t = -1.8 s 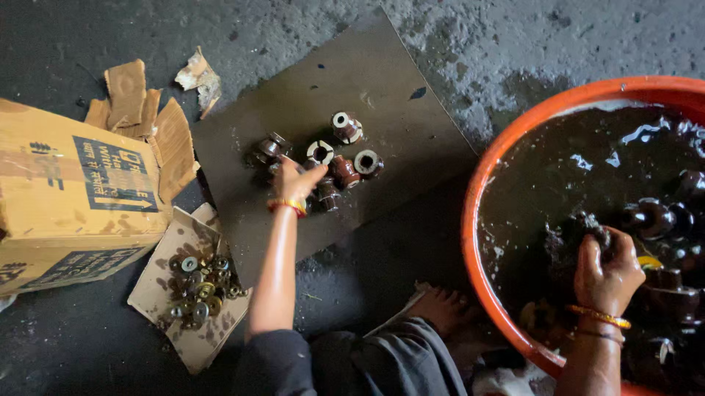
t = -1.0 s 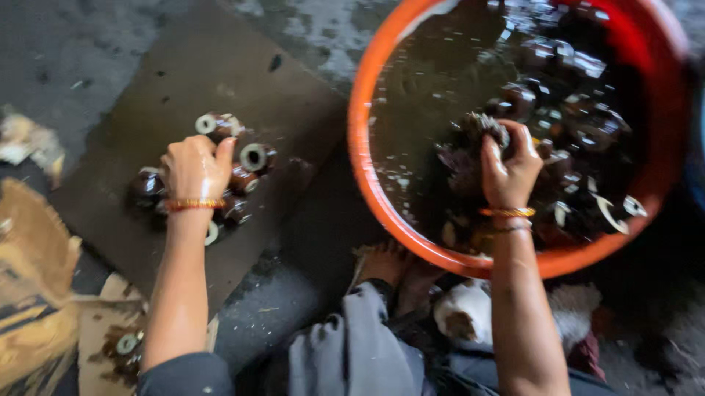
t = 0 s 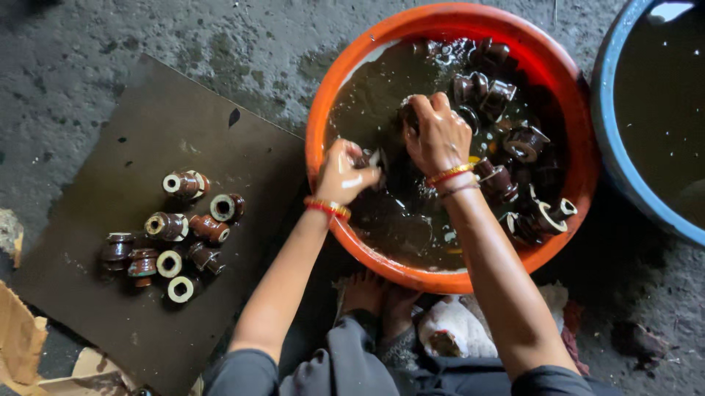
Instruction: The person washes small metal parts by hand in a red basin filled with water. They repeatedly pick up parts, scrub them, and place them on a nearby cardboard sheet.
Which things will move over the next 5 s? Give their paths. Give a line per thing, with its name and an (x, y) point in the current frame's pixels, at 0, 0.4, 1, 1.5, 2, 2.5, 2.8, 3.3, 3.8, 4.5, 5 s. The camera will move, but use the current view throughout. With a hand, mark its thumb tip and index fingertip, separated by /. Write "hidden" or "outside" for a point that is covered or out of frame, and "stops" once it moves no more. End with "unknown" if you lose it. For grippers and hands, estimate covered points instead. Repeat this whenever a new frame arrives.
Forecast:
steel wool scrubber: (410, 119) (412, 143) (416, 176) (416, 156) (442, 132) (445, 132) (447, 131) (451, 131) hidden hidden (453, 174)
wide brown ceramic insulator: (372, 165) (375, 122) (414, 145) (419, 141) (402, 129) (411, 138) (418, 152) (425, 147) (401, 152) (429, 156) (408, 145)
left hand: (379, 171)/(362, 157) (391, 114)/(380, 116) (407, 100)/(430, 132) (411, 117)/(435, 130) (409, 144)/(388, 133) (410, 111)/(418, 143) (413, 121)/(422, 136) (420, 155)/(423, 124) (386, 125)/(408, 142) (413, 145)/(434, 149) (383, 127)/(428, 140)
right hand: (407, 125)/(413, 105) (397, 116)/(395, 92) (414, 189)/(411, 160) (420, 179)/(419, 151) (438, 148)/(444, 127) (423, 161)/(410, 128) (427, 152)/(423, 121) (439, 125)/(443, 123) (435, 139)/(439, 119) (455, 126)/(456, 122) (484, 145)/(473, 162)

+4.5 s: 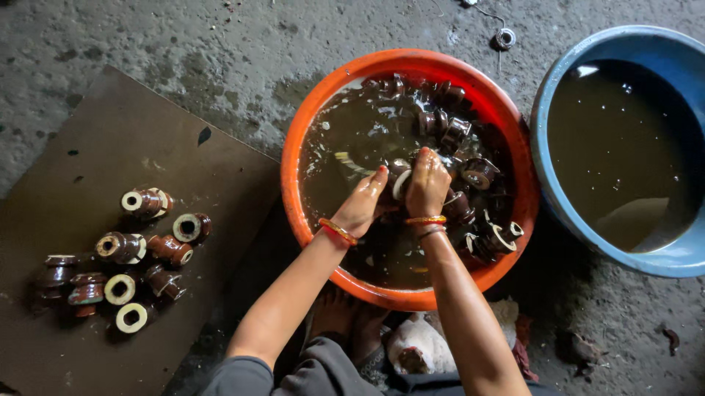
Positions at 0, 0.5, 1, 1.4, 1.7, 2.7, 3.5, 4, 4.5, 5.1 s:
steel wool scrubber: hidden (418, 198) (406, 211) (418, 187) (420, 196) (397, 189) (382, 177) (400, 186) (398, 157) (389, 174)
wide brown ceramic insulator: (399, 180) (385, 169) (390, 175) (241, 187) (202, 184) (186, 195) stops
dark brown ceramic insulator: hidden hidden hidden hidden hidden (375, 149) (378, 172) (392, 163) (364, 172) (372, 170)
left hand: (382, 170)/(401, 174) (358, 152)/(398, 166) (373, 169)/(392, 165) (257, 188)/(236, 180) (212, 189)/(195, 178) (391, 161)/(378, 142) (387, 155)/(388, 166) (386, 154)/(396, 144) (366, 146)/(369, 152) (368, 144)/(360, 149)
right hand: (420, 155)/(420, 151) (445, 172)/(436, 188) (422, 183)/(419, 190) (421, 180)/(421, 187) (414, 182)/(417, 186) (390, 202)/(409, 167) (380, 181)/(380, 178) (429, 135)/(419, 144) (392, 161)/(405, 136) (387, 166)/(385, 144)

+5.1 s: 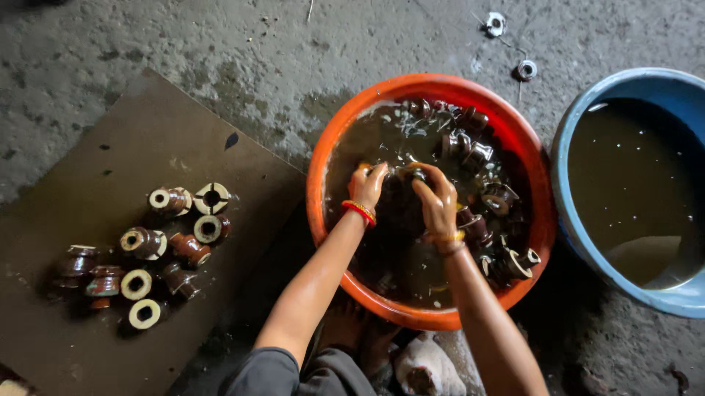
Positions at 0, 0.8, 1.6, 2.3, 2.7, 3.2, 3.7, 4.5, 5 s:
steel wool scrubber: (410, 192) (425, 203) (424, 213) (423, 221) (433, 224) (437, 222) (432, 229) (429, 231) (437, 228)
dark brown ceramic insulator: (390, 187) (413, 199) (410, 199) (397, 193) (344, 206) (180, 314) (214, 308) (177, 307) (181, 311)
left hand: (388, 161)/(380, 165) (401, 175)/(411, 180) (416, 178)/(422, 182) (389, 171)/(405, 168) (343, 181)/(347, 184) (162, 293)/(158, 307) (227, 300)/(191, 297) (198, 307)/(153, 316) (326, 221)/(324, 209)
right hand: (409, 185)/(408, 163) (442, 176)/(432, 183) (428, 187)/(430, 193) (463, 199)/(447, 196) (467, 195)/(461, 192) (468, 199)/(456, 200) (466, 204)/(454, 207) (462, 204)/(452, 210) (485, 199)/(467, 199)

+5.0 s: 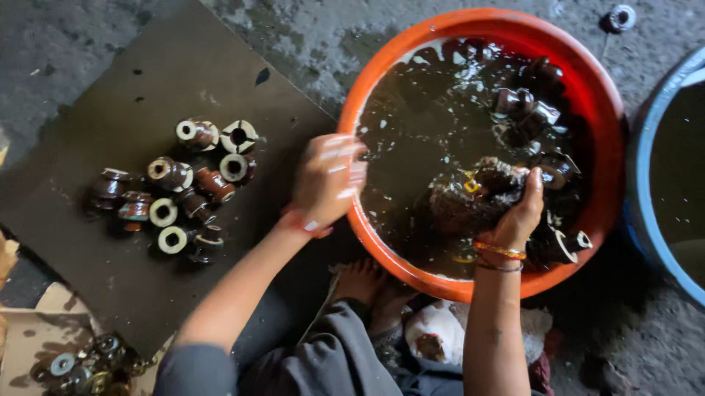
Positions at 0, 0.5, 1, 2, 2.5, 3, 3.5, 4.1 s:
steel wool scrubber: (476, 196) (525, 181) (487, 182) (559, 142) (504, 189) (531, 155) (517, 154) (517, 154)
small brass fitting: hidden hidden (413, 165) (445, 177) (459, 183) (430, 162) (425, 169) hidden
left hand: (355, 174)/(354, 160) (442, 187)/(447, 174) (415, 160)/(422, 154) (462, 201)/(468, 175) (455, 182)/(462, 175) (424, 127)/(447, 141) (436, 140)/(456, 145) (446, 137)/(455, 132)
right hand: (540, 170)/(518, 168) (589, 152)/(565, 156) (501, 156)/(501, 161) (586, 93)/(597, 96) (504, 156)/(515, 144) (493, 194)/(502, 179) (495, 172)/(491, 143) (374, 133)/(377, 118)

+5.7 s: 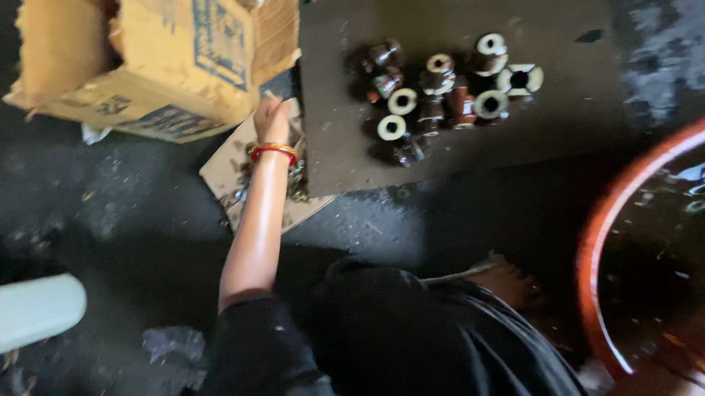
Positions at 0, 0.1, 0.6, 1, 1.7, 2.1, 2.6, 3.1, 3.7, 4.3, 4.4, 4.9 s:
small brass fitting: hidden hidden hidden (692, 243) (680, 243) (672, 239) (692, 240) (691, 239) (697, 235) (691, 241) (687, 242) (691, 227)
left hand: (296, 100)/(297, 103) (363, 73)/(364, 70) outside (686, 219)/outside (676, 222)/(691, 239) (671, 215)/(685, 232) (691, 219)/outside (698, 218)/outside outside (704, 218)/outside (702, 218)/outside (688, 213)/outside

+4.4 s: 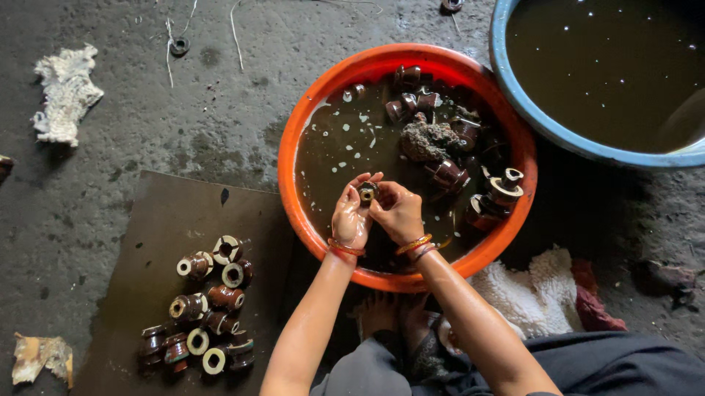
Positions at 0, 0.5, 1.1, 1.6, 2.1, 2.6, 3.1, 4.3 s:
small brass fitting: (367, 194) (351, 195) (350, 196) (357, 192) (370, 197) (372, 203) hidden (374, 191)
left hand: (349, 186)/(366, 175) (340, 195)/(349, 181) (342, 195)/(348, 183) (330, 190)/(353, 169) (355, 192)/(371, 172) (363, 194)/(379, 177) (360, 192)/(378, 177) (369, 198)/(369, 180)
right hand: (371, 199)/(373, 187) (352, 212)/(362, 194) (351, 212)/(360, 201) (363, 207)/(365, 190) (379, 197)/(374, 179) (380, 201)/(375, 193) (369, 205)/(371, 192) (381, 198)/(380, 181)

